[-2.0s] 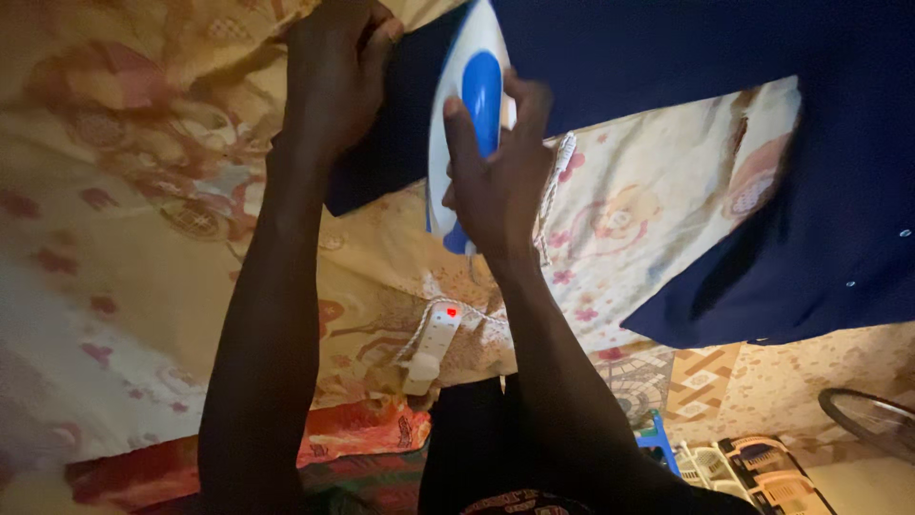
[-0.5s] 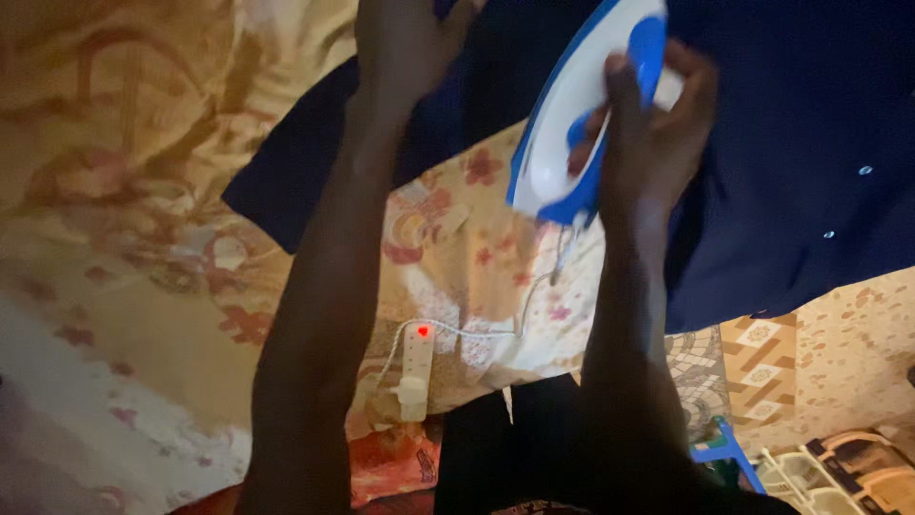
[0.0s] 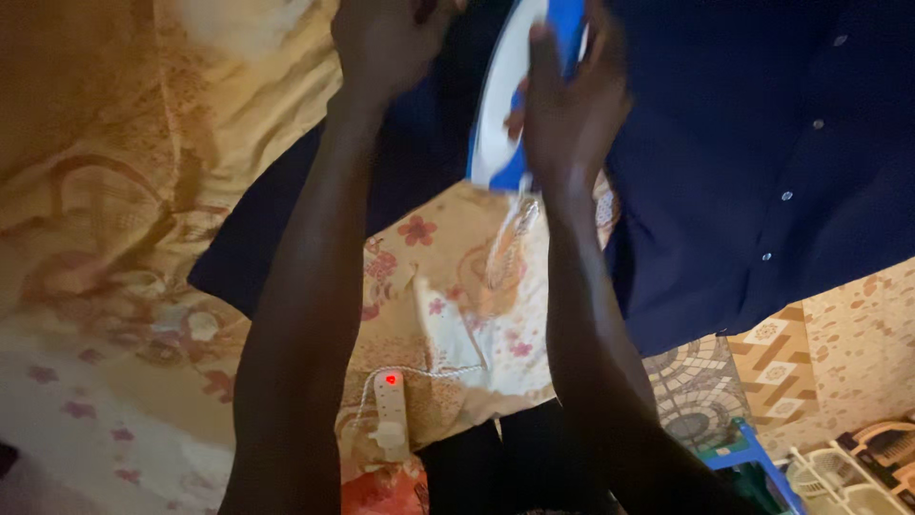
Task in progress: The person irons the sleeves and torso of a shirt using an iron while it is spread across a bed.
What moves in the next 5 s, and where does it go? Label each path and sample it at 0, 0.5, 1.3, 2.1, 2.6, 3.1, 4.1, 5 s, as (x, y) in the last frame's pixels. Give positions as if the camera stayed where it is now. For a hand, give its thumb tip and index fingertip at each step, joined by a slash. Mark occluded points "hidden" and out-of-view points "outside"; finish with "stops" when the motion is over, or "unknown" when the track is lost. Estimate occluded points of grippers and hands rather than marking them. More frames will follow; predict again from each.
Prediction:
blue and white iron: (522, 86) outside (519, 26) (519, 65) (472, 79) (450, 118) (459, 88) (439, 126)
navy blue button-up shirt: (722, 136) (738, 102) (731, 88) (721, 101) (714, 129) (714, 131) (739, 101) (731, 83)
left hand: (462, 1)/(430, 2) outside outside outside outside outside (392, 16)/(384, 33) (367, 11)/(362, 30)
right hand: (535, 34)/(565, 10) outside (500, 10)/outside (505, 42)/(564, 21) (443, 84)/(496, 53) (428, 122)/(480, 83) (434, 80)/(473, 32) (423, 135)/(455, 70)

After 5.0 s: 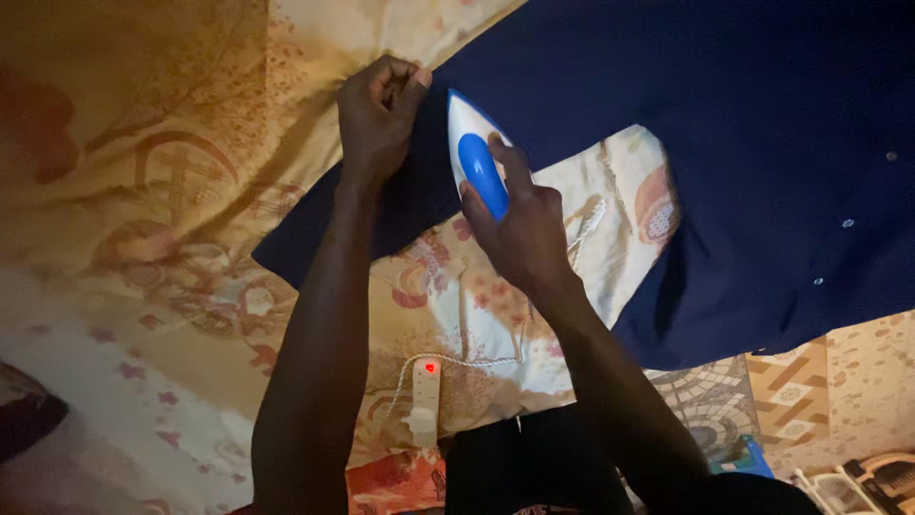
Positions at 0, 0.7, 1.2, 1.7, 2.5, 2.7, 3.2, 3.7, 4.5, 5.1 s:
blue and white iron: (483, 172) (557, 173) (549, 166) (550, 169) (575, 66) (607, 42) (542, 63) (563, 70) (551, 61) (558, 67)
navy blue button-up shirt: (751, 150) (725, 166) (727, 166) (730, 168) (450, 110) (457, 113) (427, 117) (434, 126) (473, 91) (476, 103)
left hand: (426, 69)/(420, 83) (432, 71)/(416, 70) (458, 105)/(448, 102) (452, 99)/(444, 100) (482, 177)/(476, 172) (489, 174)/(479, 166) (480, 180)/(481, 164) (478, 177)/(478, 172) (476, 105)/(447, 91) (461, 79)/(445, 81)
right hand: (468, 179)/(501, 125) (566, 150)/(599, 133) (557, 141)/(592, 125) (558, 146)/(594, 130) (592, 148)/(560, 93) (585, 79)/(589, 34) (540, 116)/(515, 72) (558, 126)/(533, 94) (559, 94)/(556, 78) (573, 122)/(544, 80)

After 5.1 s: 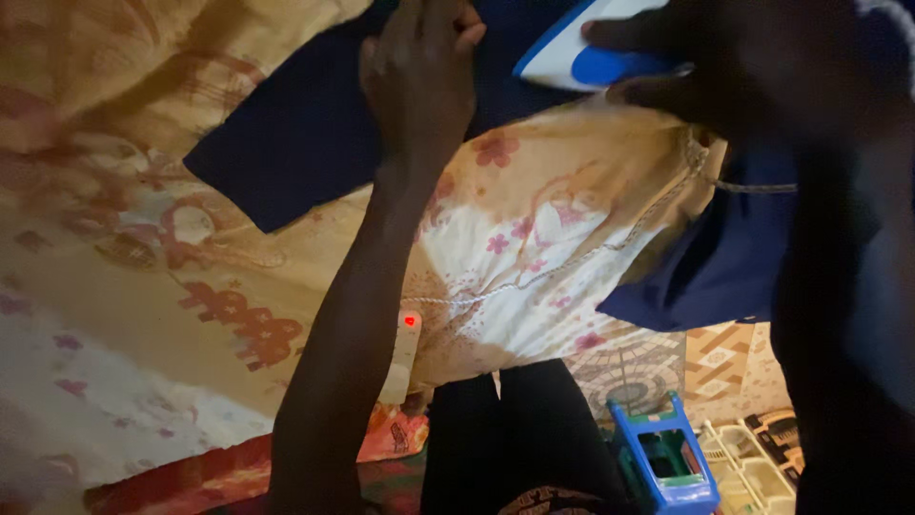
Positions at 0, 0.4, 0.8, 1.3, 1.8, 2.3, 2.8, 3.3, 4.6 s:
blue and white iron: (608, 49) (622, 62) (603, 77) (615, 53) (603, 54) (577, 55) (576, 64) (546, 75) (618, 40)
navy blue button-up shirt: (493, 57) (494, 52) (819, 119) (856, 104) (453, 81) (405, 85) (402, 92) (383, 99) (408, 81)
left hand: (483, 21)/(463, 17) (489, 25)/(473, 22) (494, 27)/(475, 22) (439, 77)/(410, 58) (419, 59)/(404, 67) (407, 135)/(394, 137) (464, 150)/(460, 134) (425, 160)/(415, 150) (403, 153)/(394, 147)
right hand: (605, 121)/(585, 58) (594, 134)/(575, 74) (527, 163)/(506, 114) (569, 134)/(560, 70) (581, 129)/(570, 64) (536, 140)/(532, 77) (577, 131)/(563, 70) (524, 154)/(505, 99) (656, 25)/(652, 13)

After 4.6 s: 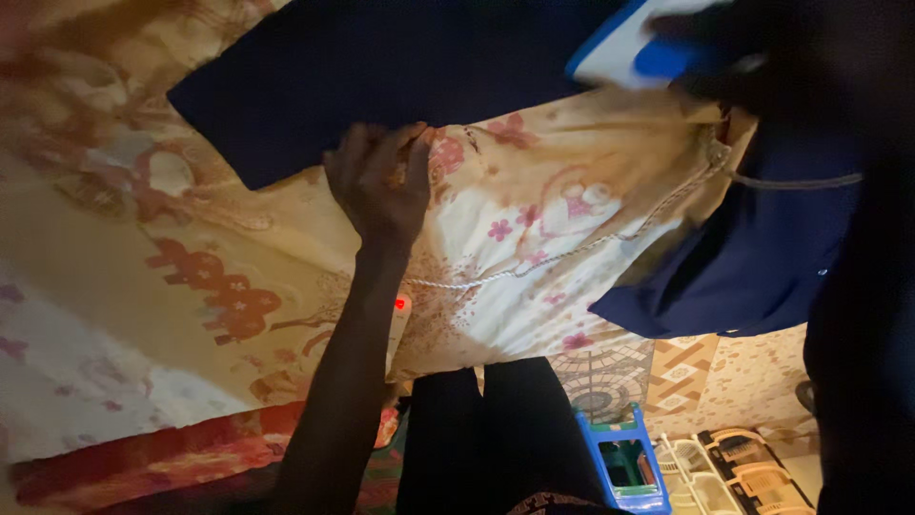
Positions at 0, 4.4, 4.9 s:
navy blue button-up shirt: (443, 60) (808, 188) (808, 188)
left hand: (428, 135)/(420, 127) (679, 28)/outside (679, 27)/outside

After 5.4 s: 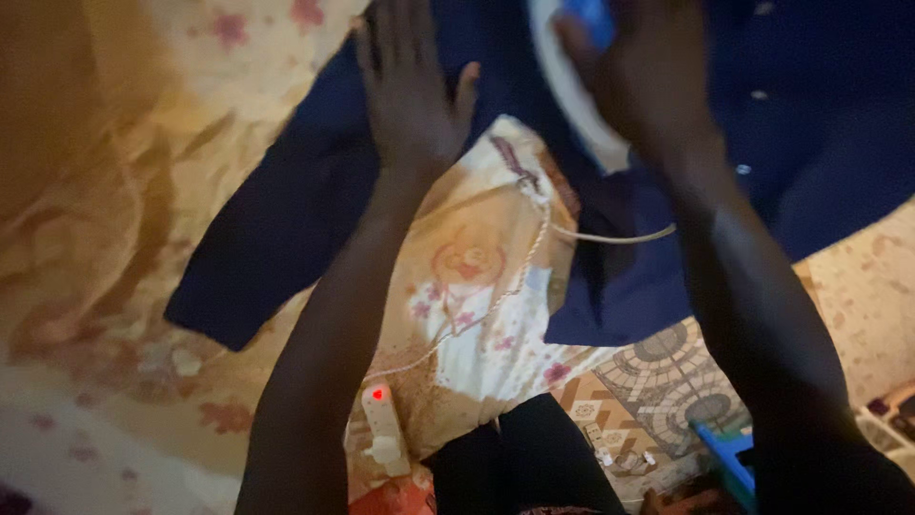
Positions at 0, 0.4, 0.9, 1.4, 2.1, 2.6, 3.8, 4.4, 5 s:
blue and white iron: (583, 64) (636, 205) (602, 309) (322, 499) (294, 453) (82, 343) stops
navy blue button-up shirt: (636, 179) (636, 179) (636, 179) (636, 179) (636, 179) (636, 179) outside hidden hidden
left hand: (475, 64)/outside (542, 38)/outside (420, 232)/(421, 225) (524, 363)/(506, 352) (476, 363)/(474, 361) (507, 254)/(477, 242) outside unknown
right hand: (570, 45)/outside (596, 198)/(651, 139) (627, 289)/(646, 257) (424, 433)/(397, 400) (375, 389)/(337, 379) (571, 242)/(568, 207) (738, 186)/(739, 167) unknown

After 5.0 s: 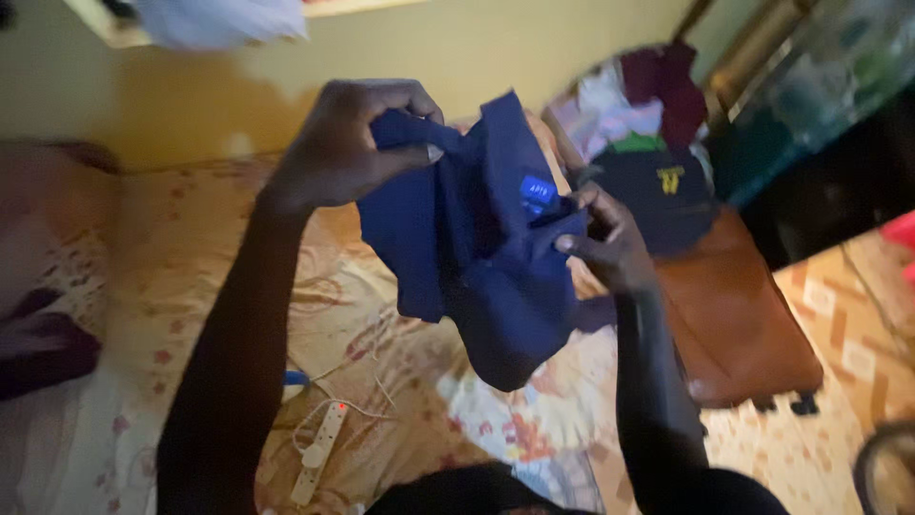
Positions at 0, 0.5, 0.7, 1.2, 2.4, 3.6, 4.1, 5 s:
navy blue button-up shirt: (486, 243) (320, 213) (324, 235) (292, 221) (227, 194) (312, 275) (316, 284) (337, 265)
left hand: (437, 167)/(429, 134) (325, 215)/(329, 204) (307, 204)/(312, 185) (295, 195)/(295, 163) (204, 180)/(185, 121) (342, 234)/(326, 240) (364, 270)/(367, 249) (347, 226)/(344, 219)
right hand: (564, 248)/(570, 215) (378, 197)/(392, 168) (410, 206)/(411, 205) (423, 273)/(420, 272) (440, 237)/(445, 226) (367, 276)/(376, 255) (375, 264)/(381, 257) (443, 275)/(449, 266)

